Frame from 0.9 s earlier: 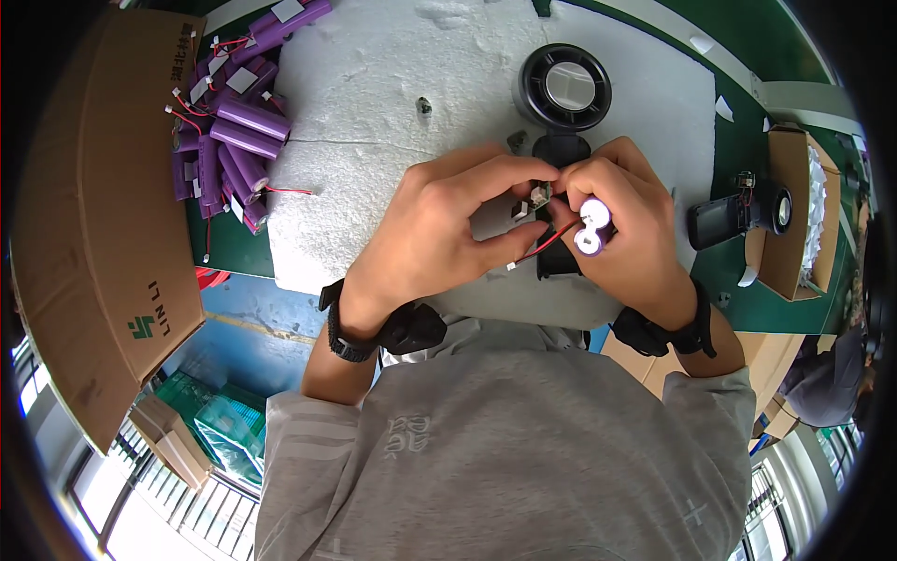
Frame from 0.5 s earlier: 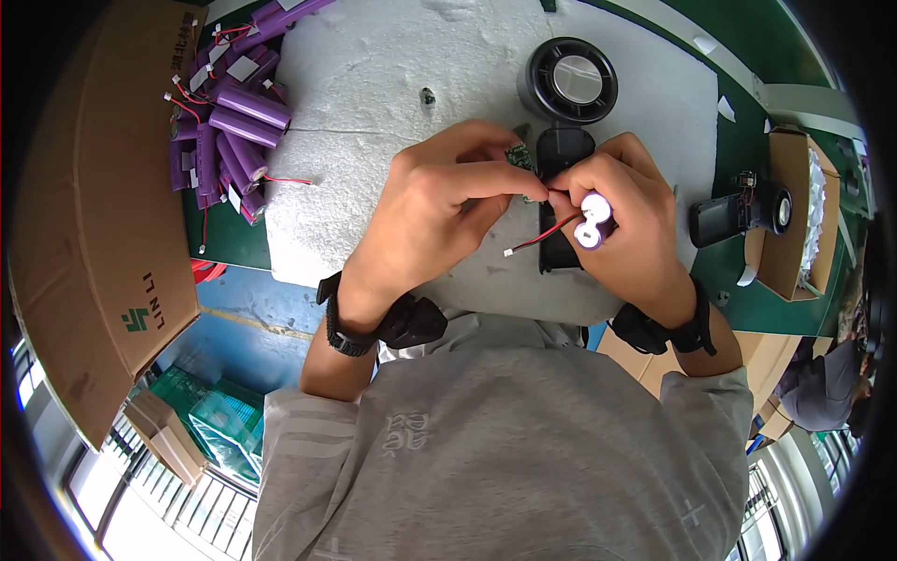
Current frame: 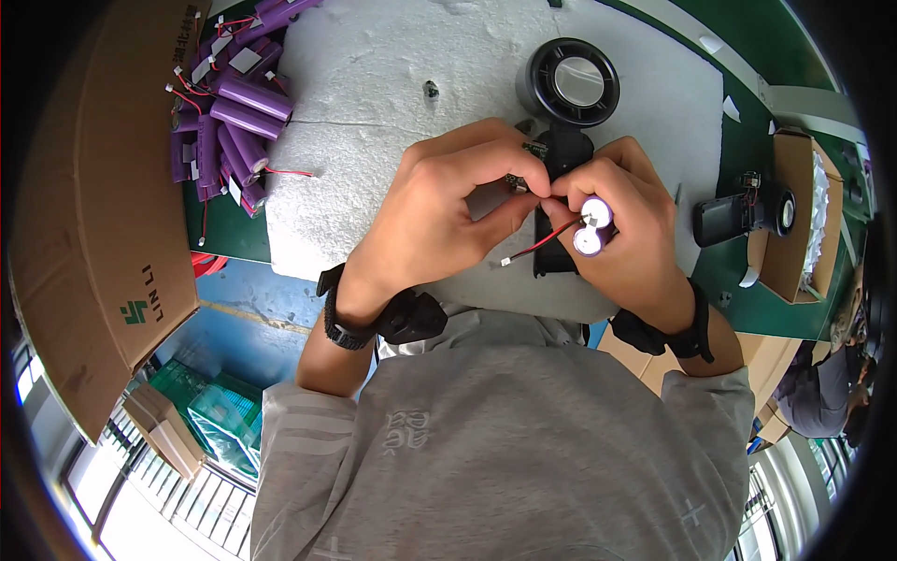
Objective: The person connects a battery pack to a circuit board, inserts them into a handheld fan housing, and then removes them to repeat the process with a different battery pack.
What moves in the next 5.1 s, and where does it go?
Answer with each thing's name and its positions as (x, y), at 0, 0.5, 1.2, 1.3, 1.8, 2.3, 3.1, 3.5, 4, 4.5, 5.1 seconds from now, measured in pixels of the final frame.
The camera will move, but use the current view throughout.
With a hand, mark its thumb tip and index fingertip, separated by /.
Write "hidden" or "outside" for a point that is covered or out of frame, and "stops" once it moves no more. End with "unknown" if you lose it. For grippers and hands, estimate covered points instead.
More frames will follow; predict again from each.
purple battery pack with red wire: (593, 226) (630, 202) (619, 216) (616, 214) (610, 216) (610, 214) (609, 213) (608, 214) (608, 203) stops
small green circuit board with display: (521, 174) (509, 184) (509, 162) (509, 161) (518, 157) (513, 165) (522, 164) (525, 166) (539, 171) (547, 170) (549, 165)
left hand: (509, 202)/(534, 187) (523, 209)/(534, 193) (536, 196)/(531, 183) (533, 194)/(531, 182) (517, 203)/(532, 181) (518, 200)/(543, 145) (511, 199)/(537, 144) (512, 204)/(544, 147) (514, 198)/(550, 150) (502, 192)/(534, 150) (510, 188)/(528, 154)
right hand: (555, 200)/(577, 201) (571, 191)/(595, 165) (554, 205)/(558, 184) (552, 204)/(553, 184) (551, 199)/(550, 183) (551, 199)/(548, 181) (551, 197)/(552, 182) (548, 199)/(552, 185) (552, 193)/(574, 155) (550, 187)/(577, 147) (549, 184)/(568, 146)

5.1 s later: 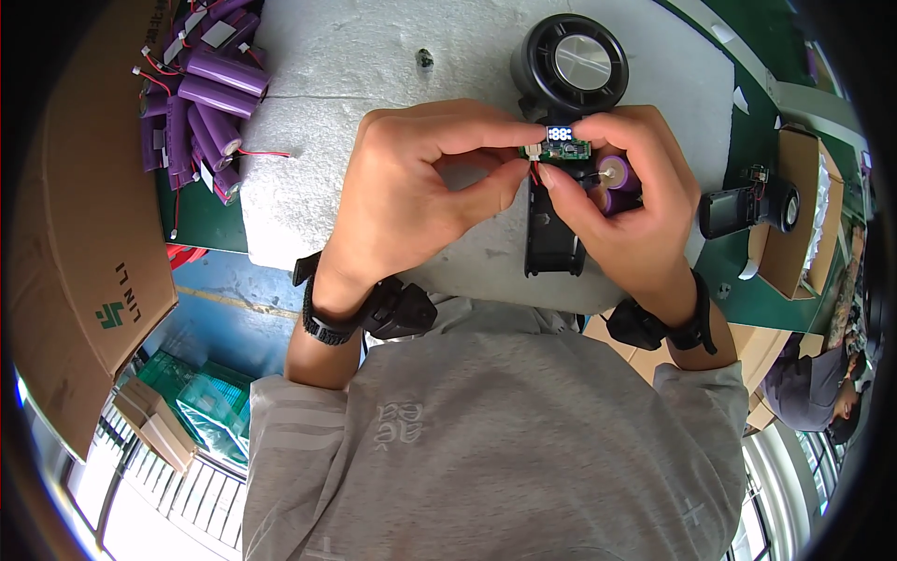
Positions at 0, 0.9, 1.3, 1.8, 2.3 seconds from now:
left hand: (512, 169)/(534, 132) (499, 174)/(534, 147) (511, 174)/(542, 139) (523, 186)/(545, 128) (520, 186)/(550, 130)
right hand: (553, 166)/(579, 126) (555, 180)/(563, 130) (554, 170)/(568, 130) (575, 163)/(585, 140) (571, 171)/(577, 146)

